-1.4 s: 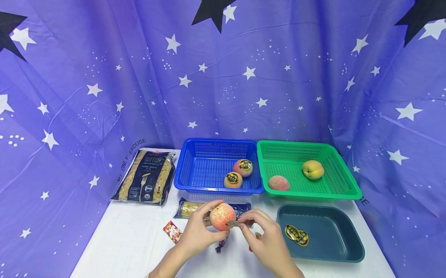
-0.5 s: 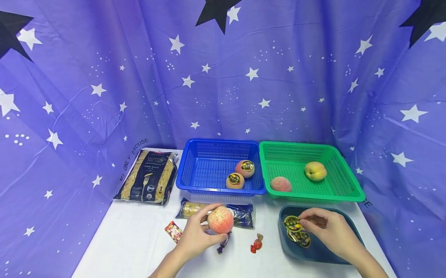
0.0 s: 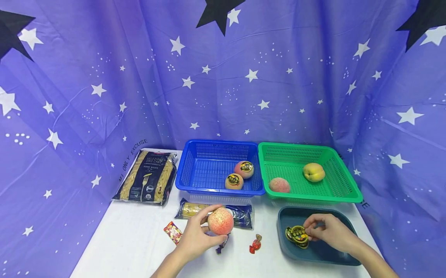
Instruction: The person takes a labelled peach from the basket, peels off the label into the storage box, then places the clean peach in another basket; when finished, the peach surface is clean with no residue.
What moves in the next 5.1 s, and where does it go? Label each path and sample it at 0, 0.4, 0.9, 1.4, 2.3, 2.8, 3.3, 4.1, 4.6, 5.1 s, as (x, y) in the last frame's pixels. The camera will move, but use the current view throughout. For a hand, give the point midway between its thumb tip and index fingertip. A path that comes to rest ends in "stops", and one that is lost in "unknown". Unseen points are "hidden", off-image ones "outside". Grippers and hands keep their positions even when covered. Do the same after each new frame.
red speckled peach: (220, 222) (222, 222) (222, 222) (227, 222) (266, 210) (279, 186) (284, 168) (276, 157) (305, 165) (305, 165)
left hand: (235, 221) (235, 221) (236, 221) (241, 222) (279, 210) (292, 185) (297, 167) (287, 168) (273, 169) (257, 168)
right hand: (315, 230) (314, 231) (326, 211) (359, 198) (356, 193) (353, 192) (353, 192) (354, 192) (369, 202) (335, 198)

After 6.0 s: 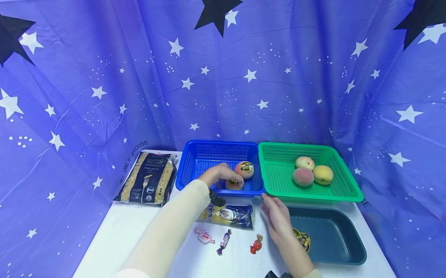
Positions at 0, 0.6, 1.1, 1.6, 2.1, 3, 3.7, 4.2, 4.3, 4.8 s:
yellow peach with red blush: (234, 184) (235, 183) (235, 184) (235, 176) (238, 177) (227, 214) (226, 220) stops
black and gold label: (233, 181) (234, 182) (233, 181) (233, 173) (234, 175) (223, 216) (226, 222) (230, 223) (230, 224) (231, 228)
left hand: (246, 177) (246, 179) (244, 178) (248, 171) (251, 173) (240, 212) (242, 218) stops
right hand: (273, 193) (268, 189) (268, 190) (268, 188) (269, 189) (269, 190) (248, 208) (239, 219) (238, 220) (244, 225)

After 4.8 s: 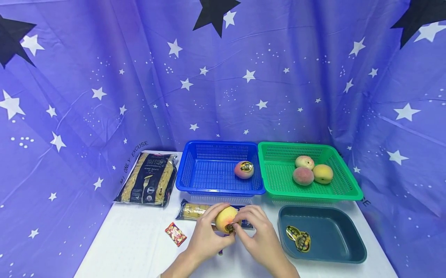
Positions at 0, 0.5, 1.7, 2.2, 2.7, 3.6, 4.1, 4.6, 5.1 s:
yellow peach with red blush: (227, 219) (226, 221) (224, 223) (225, 224) (226, 224) (229, 226) (245, 218) (277, 200) (286, 177)
black and gold label: (231, 227) (244, 223) (296, 230) (299, 235) stops
left hand: (242, 218) (240, 220) (239, 223) (240, 223) (240, 224) (243, 225) (260, 218) (292, 200) (302, 177)
right hand: (243, 224) (259, 222) (310, 227) (311, 227) (321, 211) (368, 193) (365, 195) unknown

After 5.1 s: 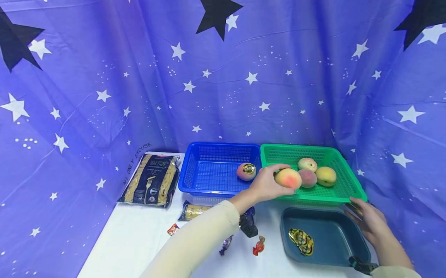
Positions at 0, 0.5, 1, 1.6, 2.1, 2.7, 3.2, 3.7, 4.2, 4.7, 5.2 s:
yellow peach with red blush: (289, 179) (287, 177) (291, 165) stops
black and gold label: (249, 168) (249, 168) (249, 168) (250, 167) (251, 166) (251, 170) (250, 169) (248, 164) (245, 161) (248, 158) (245, 162)
left hand: (304, 179) (304, 172) (297, 176) (282, 170) (267, 166) (261, 166) (259, 168) (255, 168) (252, 166) (258, 163) (256, 166)
right hand: (360, 193) (359, 196) (362, 196) (368, 204) (320, 203) (283, 203) (272, 202) (269, 201) (270, 192) stops

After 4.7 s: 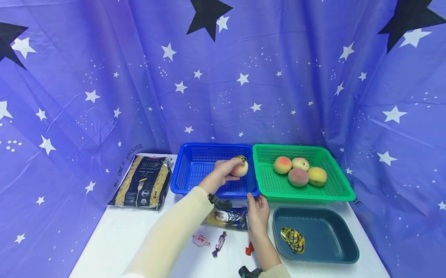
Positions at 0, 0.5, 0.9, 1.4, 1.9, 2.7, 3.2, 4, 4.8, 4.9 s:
pink and cream peach: (239, 166) (237, 169) (230, 187) (229, 207) (225, 211) stops
black and gold label: (240, 158) (236, 162) (232, 182) (232, 206) (228, 211) (228, 215) (229, 219) (272, 218) (294, 232) (294, 236)
left hand: (251, 163) (248, 166) (243, 183) (242, 204) (238, 210) (238, 213) stops
right hand: (263, 192) (263, 193) (263, 192) (263, 192) (261, 198) (237, 212) (244, 217) (286, 213) (307, 226) (308, 226)

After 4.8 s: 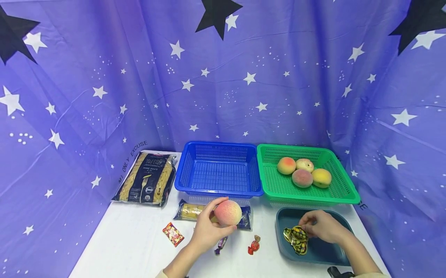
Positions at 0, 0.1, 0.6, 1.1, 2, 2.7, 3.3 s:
pink and cream peach: (228, 213) (228, 213) (229, 214) (232, 215) (265, 208) (290, 180) hidden
left hand: (242, 213) (242, 213) (243, 214) (245, 215) (279, 208) (303, 180) unknown
right hand: (311, 227) (312, 227) (314, 213) (362, 194) (354, 195) (356, 195) unknown

